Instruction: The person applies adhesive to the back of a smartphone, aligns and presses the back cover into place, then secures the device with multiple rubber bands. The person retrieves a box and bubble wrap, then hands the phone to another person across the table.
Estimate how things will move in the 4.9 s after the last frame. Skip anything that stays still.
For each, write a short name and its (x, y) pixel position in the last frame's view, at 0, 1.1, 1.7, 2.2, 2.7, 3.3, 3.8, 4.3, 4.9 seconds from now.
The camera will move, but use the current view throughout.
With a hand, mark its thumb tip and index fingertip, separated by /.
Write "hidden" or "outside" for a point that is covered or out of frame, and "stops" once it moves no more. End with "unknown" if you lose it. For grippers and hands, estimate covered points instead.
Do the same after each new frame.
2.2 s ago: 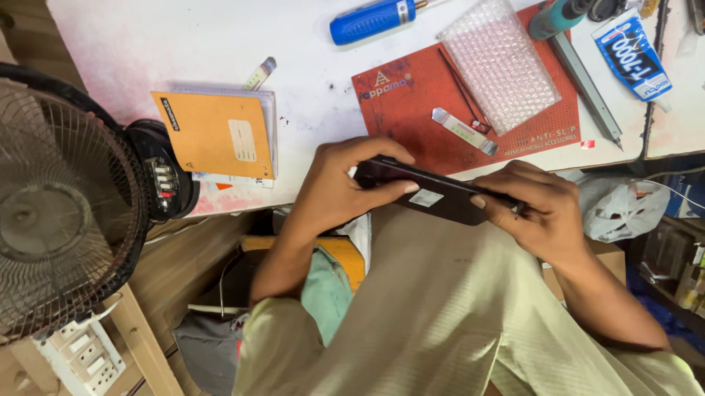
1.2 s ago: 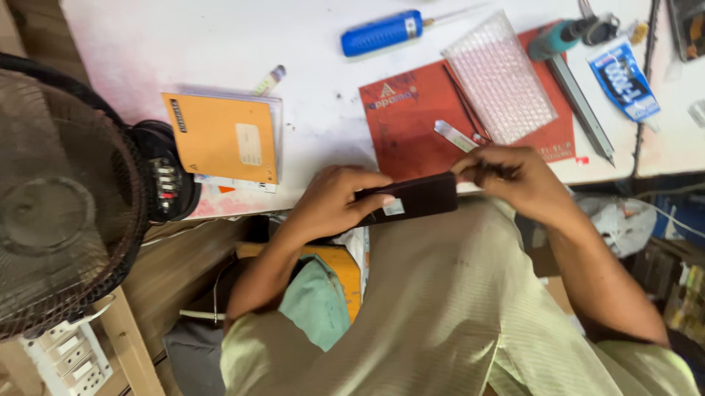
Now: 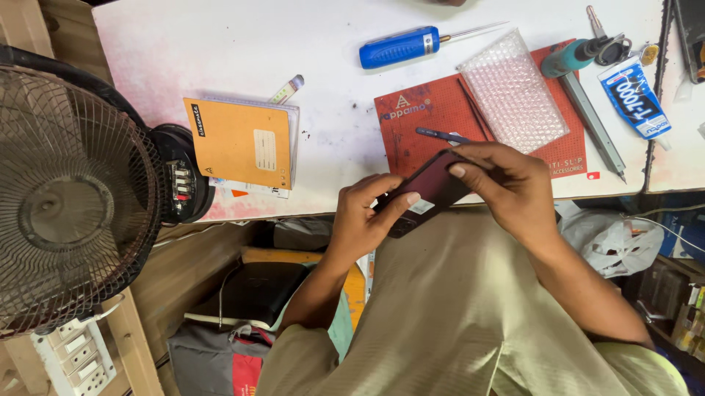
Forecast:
dark purple smartphone: (424, 194) (460, 183) (451, 172) (453, 182) (481, 198) (493, 217) (489, 216) (489, 215) (475, 209)
left hand: (416, 195)/(407, 185) (447, 185)/(440, 170) (433, 172)/(434, 155) (456, 183)/(450, 151) (475, 199)/(469, 172) (501, 187)/(506, 172) (491, 183)/(499, 170) (497, 189)/(506, 174) (473, 185)/(482, 155)
right hand: (456, 173)/(456, 153) (480, 176)/(489, 141) (460, 200)/(464, 164) (482, 205)/(483, 173) (510, 205)/(511, 189) (497, 213)/(502, 198) (496, 203)/(497, 189) (495, 203)/(503, 193) (481, 200)/(482, 179)

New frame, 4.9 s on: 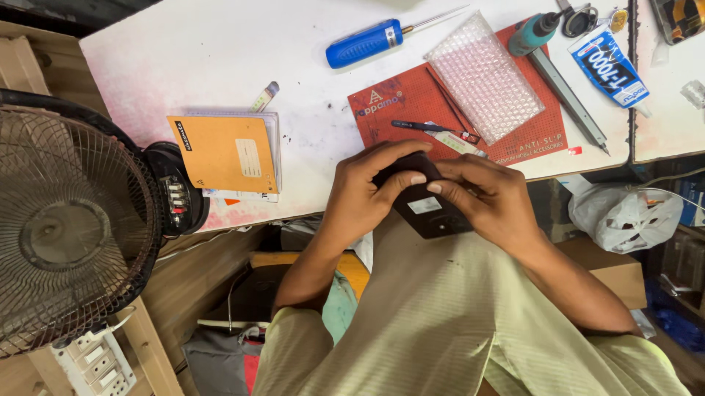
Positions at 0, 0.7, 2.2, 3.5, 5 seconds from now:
dark purple smartphone: (425, 198) (406, 193) (477, 195) outside (585, 189)
left hand: (417, 175)/(421, 146) (393, 159)/(391, 137) (443, 210)/(458, 186) outside (587, 205)/(590, 170)
right hand: (434, 188)/(433, 168) (435, 204)/(423, 174) (538, 180)/(533, 146) outside outside

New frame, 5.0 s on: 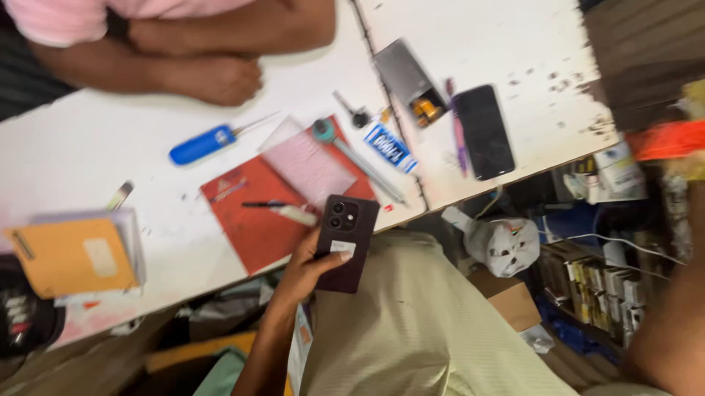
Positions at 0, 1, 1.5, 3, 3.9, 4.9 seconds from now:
dark purple smartphone: (345, 244) (134, 268) (183, 259) (126, 182) (258, 242) (173, 247)
bunch of orange rubber bands: (672, 140) (291, 174) stops
yellow-green rubber band: hidden hidden hidden (199, 228) (285, 237) (167, 239)
left hand: (346, 256)/(347, 229) (111, 271)/(140, 250) (173, 255)/(169, 229) (94, 187)/(100, 172) (239, 258)/(224, 233) (137, 269)/(147, 257)
right hand: (670, 143)/(678, 136) (274, 186)/(266, 178) (258, 183)/(260, 181) (328, 255)/(324, 230) (280, 249)/(276, 214) (263, 187)/(267, 179)

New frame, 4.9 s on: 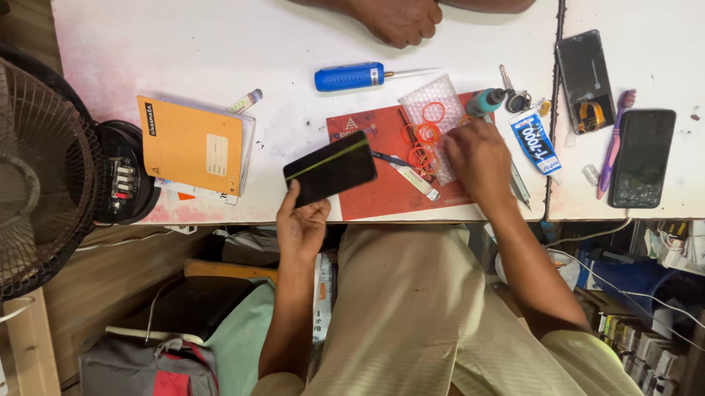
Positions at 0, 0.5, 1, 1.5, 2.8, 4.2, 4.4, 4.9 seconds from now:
dark purple smartphone: (329, 169) (339, 167) (375, 174) (298, 100) (437, 207) (316, 203) (325, 199) (349, 184)
yellow-green rubber band: (327, 160) (325, 169) (366, 162) (300, 100) (429, 199) (306, 200) (316, 198) (339, 182)
yellow-green rubber band: hidden (435, 131) (443, 137) (332, 154) (463, 212) (327, 199) (335, 197) (358, 182)
small SIM card tray: hidden hidden hidden hidden hidden (414, 174) (420, 184) (386, 225)
left hand: (293, 180)/(301, 171) (352, 202)/(340, 160) (375, 189)/(369, 171) (304, 116)/(298, 99) (420, 223)/(417, 190) (322, 208)/(314, 187) (331, 206)/(325, 184) (353, 194)/(347, 164)
right hand: (447, 140)/(453, 133) (444, 131)/(446, 128) (444, 152)/(461, 108) (426, 226)/(433, 245) (473, 243)/(476, 184) (421, 180)/(428, 179) (425, 188)/(425, 185) (402, 230)/(398, 225)

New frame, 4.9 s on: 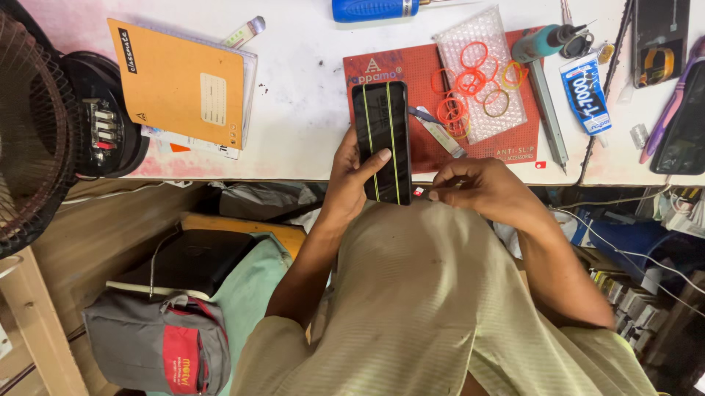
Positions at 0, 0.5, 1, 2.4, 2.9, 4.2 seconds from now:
dark purple smartphone: (382, 143) (392, 141) (401, 131) (378, 116) (379, 113) (441, 183)
yellow-green rubber band: (370, 141) (379, 137) (387, 127) (365, 123) (364, 119) (432, 162)
yellow-green rubber band: (393, 141) (403, 138) (414, 129) (390, 111) (392, 108) (455, 189)
small SIM card tray: (421, 192) (425, 190) (429, 180) hidden hidden hidden
left hand: (388, 155)/(379, 119) (397, 152)/(390, 119) (405, 142)/(396, 110) (390, 128)/(370, 108) (390, 124)/(370, 104) (442, 197)/(433, 162)
right hand: (440, 199)/(435, 193) (443, 194)/(439, 190) (442, 178)/(437, 179) (434, 169)/(435, 154) (429, 174)/(438, 149) (506, 89)/(489, 132)

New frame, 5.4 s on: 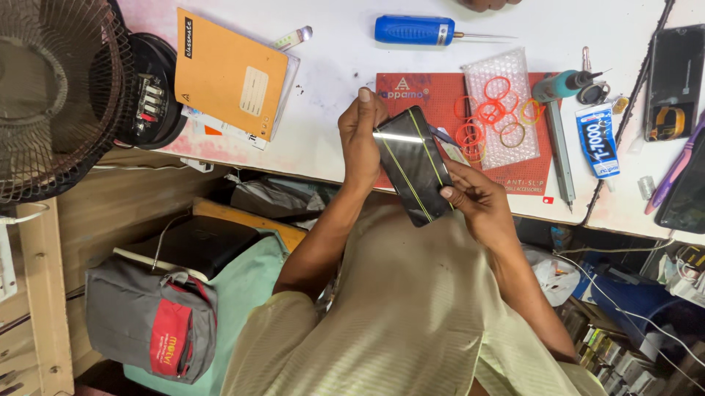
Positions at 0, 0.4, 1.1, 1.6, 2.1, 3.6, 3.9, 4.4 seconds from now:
dark purple smartphone: (414, 165) (424, 139) (410, 111) (397, 119) (397, 163) (359, 127) (423, 172) (337, 121)
yellow-green rubber band: (403, 174) (411, 146) (400, 128) (384, 133) (382, 165) (339, 105) (331, 107) (318, 109)
yellow-green rubber band: (430, 156) (443, 131) (419, 98) (407, 108) (413, 163) (372, 148) (364, 144) (351, 138)
orange-red rubber band: hidden hidden hidden hidden hidden (436, 180) (433, 174) (412, 177)
left hand: (361, 91)/(372, 123) (415, 112)/(402, 93) (377, 103)/(364, 91) (369, 107)/(360, 95) (405, 153)/(399, 127) (352, 131)/(350, 102) (418, 181)/(435, 155) (335, 109)/(329, 73)
right hand: (442, 191)/(443, 161) (454, 171)/(457, 140) (449, 172)/(457, 161) (490, 153)/(490, 143) (472, 102)/(477, 100) (599, 222)/(629, 180) (452, 205)/(442, 146) (530, 298)/(522, 288)

